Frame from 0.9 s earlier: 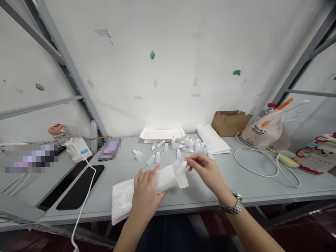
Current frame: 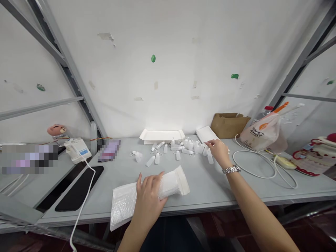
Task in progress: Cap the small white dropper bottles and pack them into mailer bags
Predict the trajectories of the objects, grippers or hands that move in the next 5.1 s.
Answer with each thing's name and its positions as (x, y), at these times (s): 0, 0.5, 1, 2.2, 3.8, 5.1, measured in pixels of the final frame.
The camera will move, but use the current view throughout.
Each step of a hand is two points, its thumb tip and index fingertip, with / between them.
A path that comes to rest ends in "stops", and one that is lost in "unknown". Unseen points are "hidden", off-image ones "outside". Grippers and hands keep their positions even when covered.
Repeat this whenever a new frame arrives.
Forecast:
white bubble mailer: (150, 195) (150, 192) (149, 193) (175, 174) (230, 147) (210, 136)
small white dropper bottle: (205, 149) (178, 173) hidden hidden hidden hidden
left hand: (161, 191)/(164, 174) (161, 187)/(163, 170) (163, 187)/(167, 172) (172, 170)/(172, 168) (138, 168)/(138, 165) (142, 178)/(141, 172)
right hand: (207, 142)/(207, 144) (182, 171)/(180, 174) (177, 180)/(173, 182) (189, 151)/(180, 140) (246, 161)/(243, 159) (221, 151)/(215, 145)

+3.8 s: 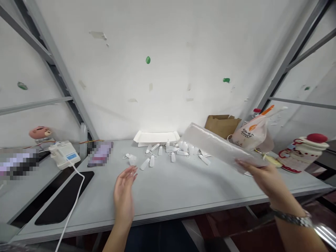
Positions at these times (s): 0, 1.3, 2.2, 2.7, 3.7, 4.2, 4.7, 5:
white bubble mailer: (223, 148) (205, 138) stops
white bubble mailer: (156, 137) (156, 137) (156, 137) (156, 137) (157, 135) (150, 124) (160, 173) (146, 187)
small white dropper bottle: (173, 157) (173, 157) (165, 155) (160, 154) (151, 161) stops
left hand: (132, 173)/(132, 168) (136, 182)/(135, 176) (136, 183)/(136, 177) (135, 183)/(136, 178) (136, 183)/(138, 179) (136, 182)/(138, 178) (143, 192)/(140, 176) (142, 200)/(150, 183)
right hand: (239, 162)/(235, 160) (215, 152)/(210, 146) (166, 158)/(166, 158) (161, 161)/(163, 159) (163, 138)/(162, 140) (159, 127)/(156, 126) (163, 181)/(159, 183) (198, 162)/(201, 158)

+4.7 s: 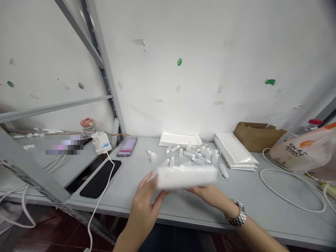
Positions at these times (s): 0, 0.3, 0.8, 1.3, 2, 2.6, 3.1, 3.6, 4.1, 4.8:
white bubble mailer: (186, 177) (170, 188) (166, 196) (167, 193) (167, 194) (167, 194) (167, 195) (163, 193) (162, 195) (165, 203)
small white dropper bottle: (223, 171) (226, 171) (223, 171) (206, 177) (203, 184) (204, 186) hidden hidden hidden hidden
small white dropper bottle: hidden (217, 157) (217, 157) (217, 157) (217, 157) (217, 157) (217, 157) (217, 157) (218, 156) (192, 178)
left hand: (166, 192)/(165, 175) (163, 200)/(172, 185) (191, 216)/(175, 177) (188, 203)/(176, 173) (184, 196)/(178, 174) (182, 194)/(181, 175) (190, 213)/(183, 173) (179, 196)/(180, 173) (185, 196)/(179, 172) (183, 201)/(187, 177)
right hand: (185, 186)/(181, 187) (223, 173)/(227, 169) (227, 176)/(228, 177) (212, 183)/(212, 183) (210, 186)/(208, 192) (210, 188)/(207, 191) (198, 190)/(196, 189) (215, 164)/(210, 160) (223, 151)/(221, 154) (194, 183)/(194, 183)

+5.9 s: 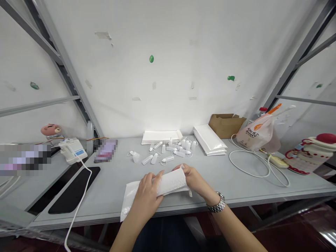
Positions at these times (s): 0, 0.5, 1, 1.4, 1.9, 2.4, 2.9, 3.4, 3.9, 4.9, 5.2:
white bubble mailer: (155, 190) (153, 188) (152, 183) (150, 189) (158, 167) (178, 170) (175, 175) (195, 133) (212, 133) stops
small white dropper bottle: (188, 145) (188, 144) (182, 154) hidden hidden hidden hidden hidden hidden hidden hidden
left hand: (155, 193)/(163, 172) (152, 192)/(158, 171) (152, 186)/(154, 166) (159, 186)/(161, 167) (166, 169)/(158, 153) (171, 172)/(171, 168) (165, 167)/(165, 168) (151, 169)/(149, 159) (148, 179)/(146, 169) (148, 177)/(147, 170) (149, 178)/(149, 171)
right hand: (174, 179)/(173, 180) (189, 140)/(189, 140) (189, 146)/(189, 149) (175, 171)/(175, 173) (174, 163)/(172, 151) (180, 147)/(178, 138) (188, 146)/(181, 141) (221, 128)/(221, 132) (229, 140)/(222, 138) (236, 144)/(228, 128) (181, 141)/(173, 138)

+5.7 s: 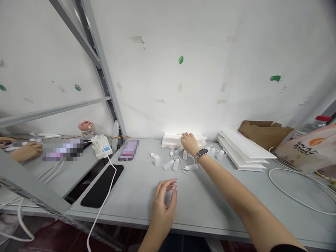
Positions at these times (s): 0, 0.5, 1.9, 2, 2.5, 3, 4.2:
white bubble mailer: (183, 139) (161, 146) (169, 192) (169, 192) (170, 192) (166, 190) (178, 195)
small white dropper bottle: hidden hidden (202, 184) (203, 184) (204, 187) (195, 189) hidden
left hand: (174, 190)/(176, 181) (146, 203)/(153, 166) (186, 197)/(181, 179) (183, 195)/(181, 180) (177, 189)/(179, 178) (191, 213)/(182, 174) (182, 203)/(179, 171)
right hand: (184, 141)/(182, 142) (178, 161)/(167, 155) (201, 185)/(198, 183) (202, 183)/(200, 182) (204, 187)/(203, 188) (196, 190)/(196, 193) (206, 184)/(204, 186)

